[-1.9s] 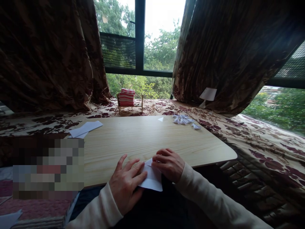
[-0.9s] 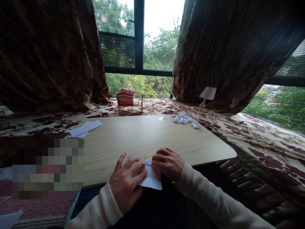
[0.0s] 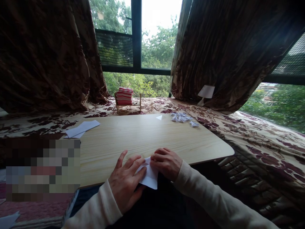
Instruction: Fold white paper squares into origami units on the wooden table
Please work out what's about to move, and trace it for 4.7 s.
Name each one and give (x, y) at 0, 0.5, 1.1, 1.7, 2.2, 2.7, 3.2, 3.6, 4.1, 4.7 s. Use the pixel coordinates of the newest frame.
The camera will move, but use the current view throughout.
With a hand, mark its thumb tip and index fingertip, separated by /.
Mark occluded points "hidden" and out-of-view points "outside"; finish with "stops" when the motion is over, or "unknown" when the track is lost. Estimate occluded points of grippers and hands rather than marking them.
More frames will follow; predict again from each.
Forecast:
white paper sheet being folded: (148, 175) (147, 174) (149, 170) (151, 168) (146, 171) (146, 157) (144, 160) (142, 156) (141, 156) (137, 155)
left hand: (146, 185)/(150, 171) (140, 183)/(149, 170) (149, 183)/(149, 164) (148, 181)/(150, 166) (143, 156)/(144, 152) (143, 149)/(144, 156) (143, 149)/(143, 155) (138, 147)/(140, 150) (139, 143)/(141, 146) (136, 145)/(139, 150)
right hand: (151, 164)/(151, 165) (153, 165)/(150, 166) (162, 164)/(151, 160) (165, 148)/(159, 148) (151, 153)/(152, 152) (150, 137)/(152, 145) (142, 145)/(144, 149) (157, 126)/(155, 129) (142, 145)/(142, 147) (138, 145)/(138, 144)

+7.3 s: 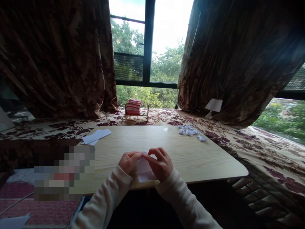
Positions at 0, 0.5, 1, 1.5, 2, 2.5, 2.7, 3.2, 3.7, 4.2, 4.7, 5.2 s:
white paper sheet being folded: (144, 170) (149, 166) (150, 165) (152, 169) (150, 171) (153, 163) (153, 163) (153, 167) (154, 168) (154, 166) (153, 169) (151, 169)
left hand: (143, 154)/(147, 155) (146, 156)/(149, 154) (147, 157)/(150, 158) (149, 158)/(150, 161) (148, 156)/(148, 161) (147, 158)/(145, 158) (147, 158)/(145, 159) (146, 160)/(147, 162) (146, 160)/(147, 163) (148, 160)/(149, 155) (150, 158)/(151, 161) (148, 153)/(149, 158)
right hand: (149, 157)/(141, 155) (153, 155)/(149, 155) (154, 152)/(149, 155) (153, 154)/(151, 157) (150, 157)/(149, 160) (156, 149)/(156, 153) (155, 150)/(155, 154) (154, 152)/(151, 154) (154, 153)/(152, 156) (155, 151)/(154, 154) (154, 152)/(152, 154) (151, 155)/(152, 159)

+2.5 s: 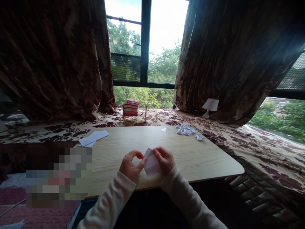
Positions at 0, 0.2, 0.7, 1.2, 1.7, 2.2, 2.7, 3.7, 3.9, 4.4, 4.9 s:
white paper sheet being folded: (151, 163) (150, 164) (151, 168) (151, 169) (152, 167) (151, 170) (149, 170) (149, 168) (151, 169) (147, 153) (144, 172)
left hand: (145, 159)/(143, 159) (144, 159)/(143, 160) (144, 161)/(144, 163) (144, 161)/(145, 164) (146, 161)/(146, 156) (147, 159)/(149, 162) (146, 154)/(146, 159) (146, 154)/(145, 158) (146, 155)/(147, 160) (136, 150)/(136, 149) (138, 179)/(140, 181)
right hand: (153, 150)/(153, 154) (153, 151)/(153, 155) (151, 153)/(148, 154) (151, 154)/(150, 156) (153, 152)/(151, 154) (151, 153)/(150, 155) (149, 156)/(150, 160) (151, 154)/(151, 159) (151, 154)/(150, 159) (160, 145)/(157, 146) (147, 168)/(148, 169)

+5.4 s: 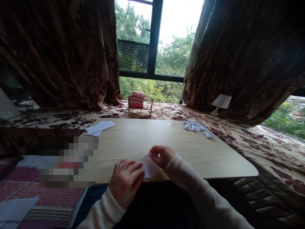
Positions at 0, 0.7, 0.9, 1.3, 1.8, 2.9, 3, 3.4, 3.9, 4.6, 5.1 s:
right hand: (152, 156)/(149, 156) (148, 169)/(147, 170) (148, 170)/(149, 172) (151, 169)/(150, 173) (151, 171)/(150, 175) (154, 176)/(150, 177) (154, 176)/(150, 177) (154, 173)/(149, 175) (152, 176)/(147, 171) (153, 175)/(148, 173) (154, 170)/(148, 170)

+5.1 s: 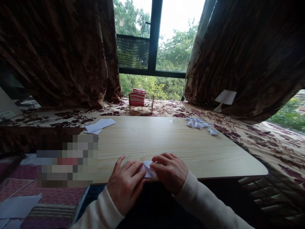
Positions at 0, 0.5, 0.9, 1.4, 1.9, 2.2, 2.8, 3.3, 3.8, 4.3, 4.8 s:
white paper sheet being folded: (149, 169) (149, 169) (148, 169) (150, 170) (151, 172) (150, 176) (156, 170) (155, 172) (153, 171) (157, 170) (161, 169)
left hand: (145, 178)/(149, 172) (144, 178)/(149, 172) (145, 178)/(149, 172) (146, 179)/(152, 172) (147, 181)/(153, 173) (147, 181)/(153, 171) (153, 185)/(156, 173) (162, 181)/(157, 163) (150, 183)/(150, 167) (157, 180)/(155, 169) (165, 184)/(164, 168)
right hand: (155, 169)/(150, 169) (153, 172)/(150, 172) (152, 173)/(152, 175) (154, 176)/(151, 175) (157, 175)/(150, 171) (151, 170)/(148, 167) (175, 164)/(167, 161) (159, 170)/(155, 162) (161, 168)/(155, 163) (161, 162)/(158, 154) (159, 155)/(157, 157)

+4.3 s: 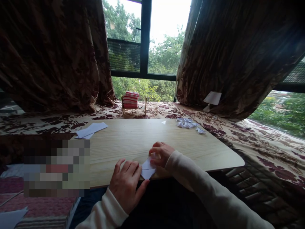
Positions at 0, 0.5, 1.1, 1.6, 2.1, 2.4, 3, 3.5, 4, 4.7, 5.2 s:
white paper sheet being folded: (148, 169) (151, 168) (145, 169) (143, 168) (141, 168) (141, 169) (140, 169) (140, 168) (141, 172) (146, 171) (146, 169)
left hand: (147, 178)/(145, 168) (154, 182)/(153, 167) (142, 181)/(147, 171) (138, 182)/(145, 173) (138, 182)/(144, 174) (135, 185)/(142, 175) (133, 186)/(140, 177) (135, 186)/(141, 173) (135, 185)/(142, 174) (142, 181)/(144, 175) (141, 184)/(144, 179)
right hand: (152, 162)/(150, 155) (150, 156)/(148, 158) (147, 165)/(144, 166) (146, 166)/(144, 168) (143, 168)/(142, 171) (143, 170)/(141, 173) (143, 172)/(139, 174) (146, 178)/(138, 172) (144, 169)/(141, 168) (151, 167)/(146, 166) (160, 161)/(154, 161)

